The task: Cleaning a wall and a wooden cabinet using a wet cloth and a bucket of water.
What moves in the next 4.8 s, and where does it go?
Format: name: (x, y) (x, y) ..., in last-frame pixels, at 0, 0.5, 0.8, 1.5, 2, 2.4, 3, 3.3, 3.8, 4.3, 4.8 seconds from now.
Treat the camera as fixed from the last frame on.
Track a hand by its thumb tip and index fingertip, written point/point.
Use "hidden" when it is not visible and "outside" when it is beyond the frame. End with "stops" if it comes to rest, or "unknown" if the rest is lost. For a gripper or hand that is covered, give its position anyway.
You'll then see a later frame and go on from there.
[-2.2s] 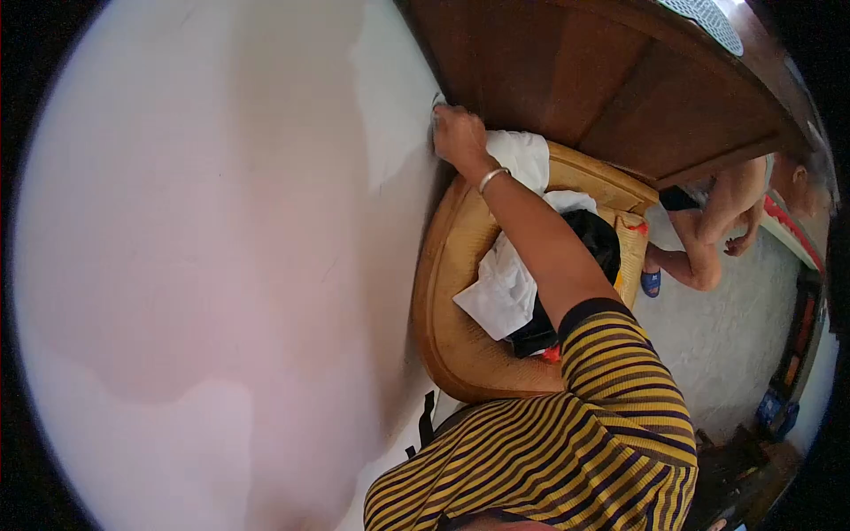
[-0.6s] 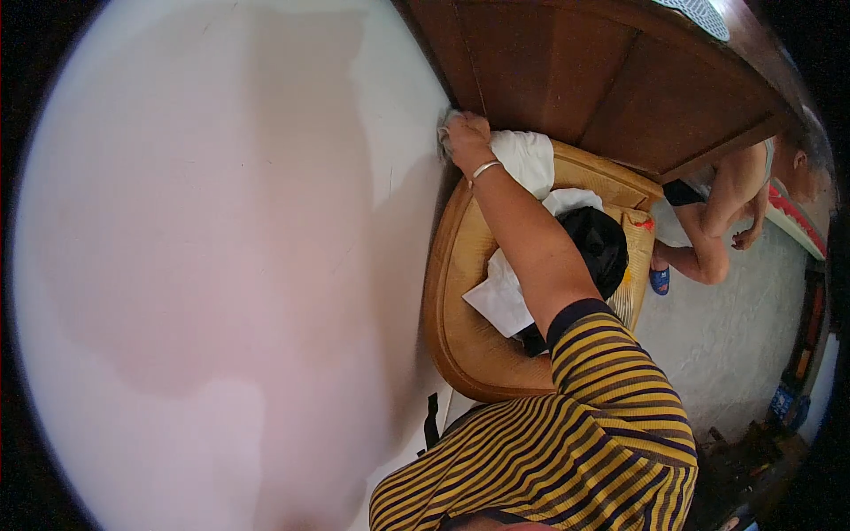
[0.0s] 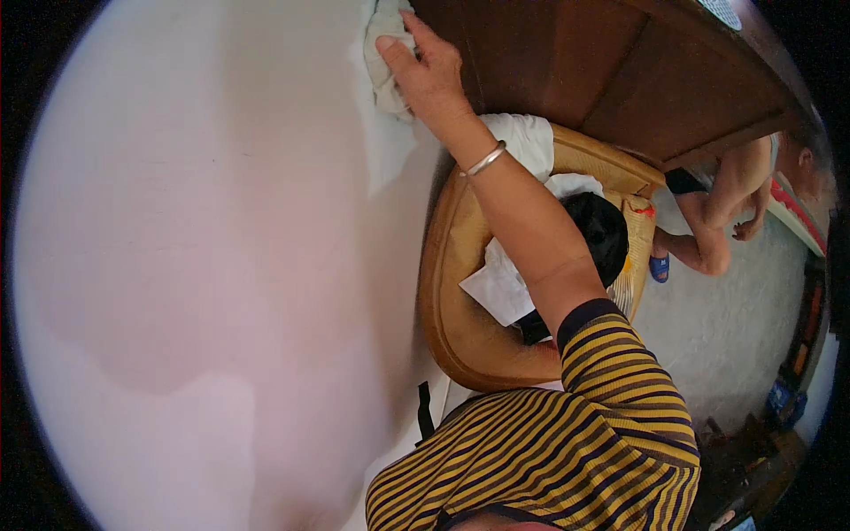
off-white cleaning cloth: (384, 66) (414, 90) (409, 139) (446, 163) (435, 160) (428, 154) (439, 150) (437, 136) stops
right hand: (384, 48)/(401, 14) (427, 98)/(440, 66) (430, 129)/(428, 109) (463, 155)/(473, 150) (431, 141)/(437, 121) (426, 147)/(433, 120) (436, 132)/(436, 110) (444, 126)/(439, 103) (442, 118)/(438, 96) (440, 120)/(440, 100) (444, 112)/(441, 100)

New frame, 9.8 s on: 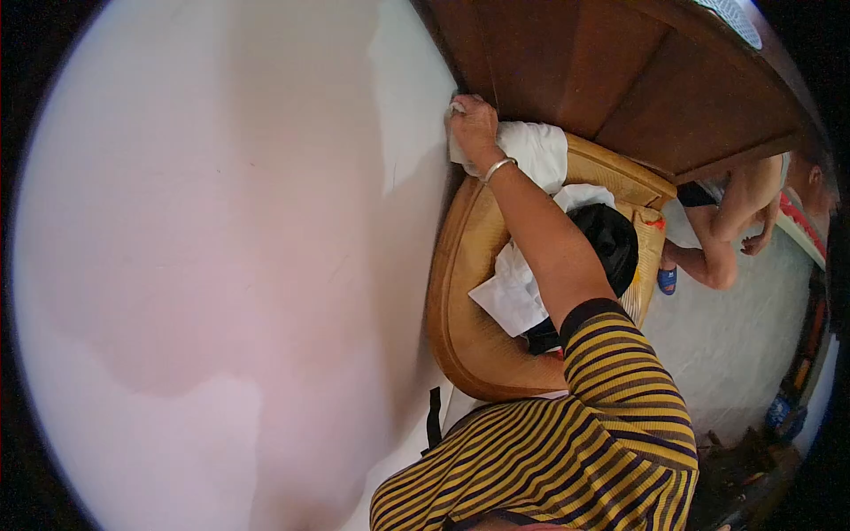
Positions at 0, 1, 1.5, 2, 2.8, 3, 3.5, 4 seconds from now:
off-white cleaning cloth: (456, 141) (450, 126) (410, 233) (460, 147) (311, 347) (384, 176) (196, 245) (358, 289)
right hand: (457, 113)/(454, 100) (462, 118)/(469, 98) (432, 229)/(432, 203) (471, 139)/(472, 123) (348, 345)/(318, 337) (384, 190)/(379, 152) (231, 231)/(180, 200) (365, 279)/(366, 232)

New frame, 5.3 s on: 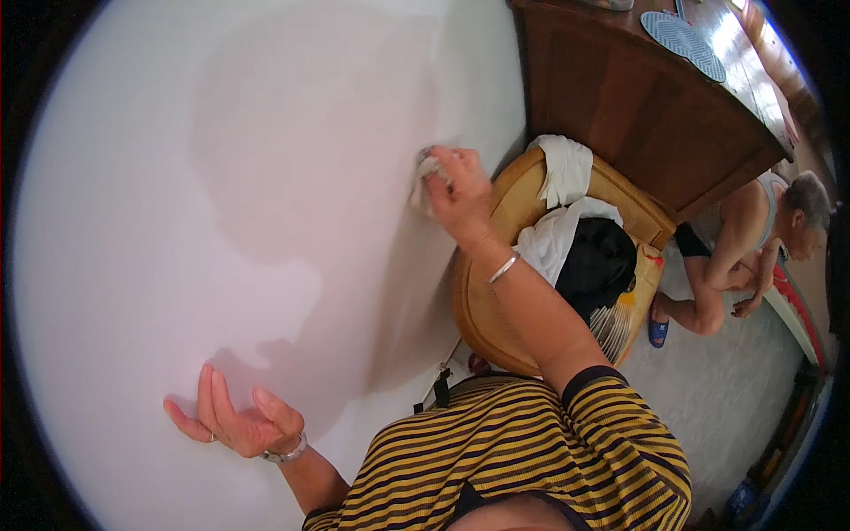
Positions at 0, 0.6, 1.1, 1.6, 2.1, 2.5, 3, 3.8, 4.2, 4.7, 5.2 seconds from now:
off-white cleaning cloth: (425, 182) (427, 175) (432, 171) (464, 158) (452, 155) (472, 151) (486, 135) (486, 140) (481, 140) (487, 142) (461, 300)
left hand: (253, 386)/(215, 367) (255, 386)/(213, 368) (252, 388)/(211, 370) (253, 384)/(214, 366) (251, 388)/(214, 368) (249, 385)/(212, 367) (253, 386)/(213, 372) (248, 389)/(208, 375) (239, 398)/(206, 383) (245, 394)/(208, 382) (247, 382)/(212, 363)
right hand: (440, 176)/(439, 149) (443, 167)/(438, 143) (452, 162)/(447, 141) (468, 156)/(464, 137) (458, 156)/(456, 133) (477, 146)/(477, 127) (488, 124)/(493, 109) (490, 124)/(493, 114) (488, 122)/(492, 111) (490, 127)/(493, 118) (453, 279)/(457, 272)

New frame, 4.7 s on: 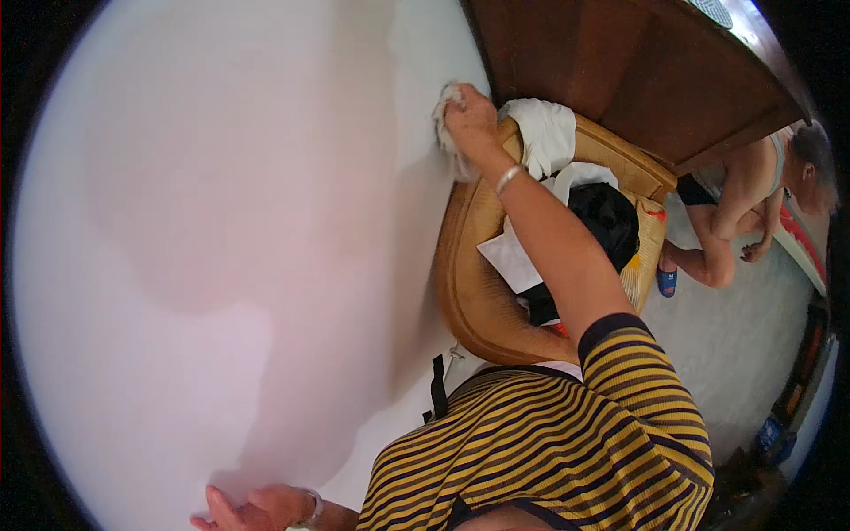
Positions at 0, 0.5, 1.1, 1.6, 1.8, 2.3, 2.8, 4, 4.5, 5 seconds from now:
off-white cleaning cloth: (446, 127) (452, 308) (506, 281) (490, 163) (488, 94) (492, 100) (460, 141) (432, 286) (344, 254) (314, 253)
left hand: (250, 492)/(217, 487) (248, 482)/(212, 474) (244, 481)/(207, 470) (246, 474)/(198, 487) (237, 461)/(192, 479) (235, 461)/(193, 487) (236, 464)/(190, 481) outside (249, 525)/(221, 524) (244, 527)/(217, 530)
right hand: (446, 110)/(449, 96) (439, 289)/(442, 278) (525, 259)/(518, 241) (501, 148)/(506, 136) (507, 90)/(521, 80) (485, 95)/(498, 102) (468, 143)/(479, 139) (441, 284)/(442, 261) (357, 290)/(340, 273) (353, 273)/(323, 260)

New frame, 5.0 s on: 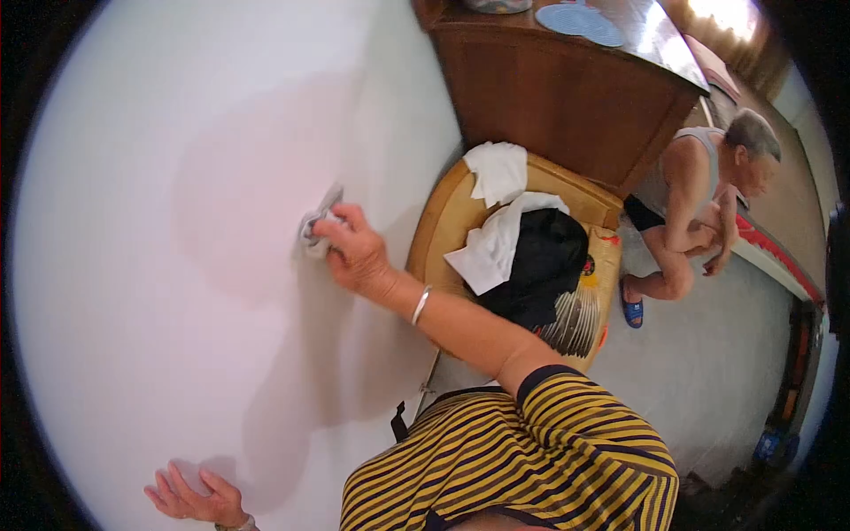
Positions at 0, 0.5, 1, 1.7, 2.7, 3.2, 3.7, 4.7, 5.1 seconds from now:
off-white cleaning cloth: (317, 224) (363, 188) (381, 187) (406, 147) (448, 177) (434, 251) (433, 192) (425, 54) hidden
left hand: (198, 470)/(167, 463) (208, 484)/(182, 484) (209, 481)/(181, 482) (207, 482)/(180, 482) (207, 476)/(176, 479) (206, 474)/(176, 477) (210, 481)/(174, 484) (211, 482)/(172, 488) (216, 478)/(177, 481)
right hand: (343, 247)/(324, 228) (369, 184)/(372, 164) (385, 177)/(381, 158) (409, 135)/(418, 118) (442, 154)/(445, 159) (432, 235)/(429, 234) (442, 168)/(446, 166) (432, 59)/(433, 47) outside

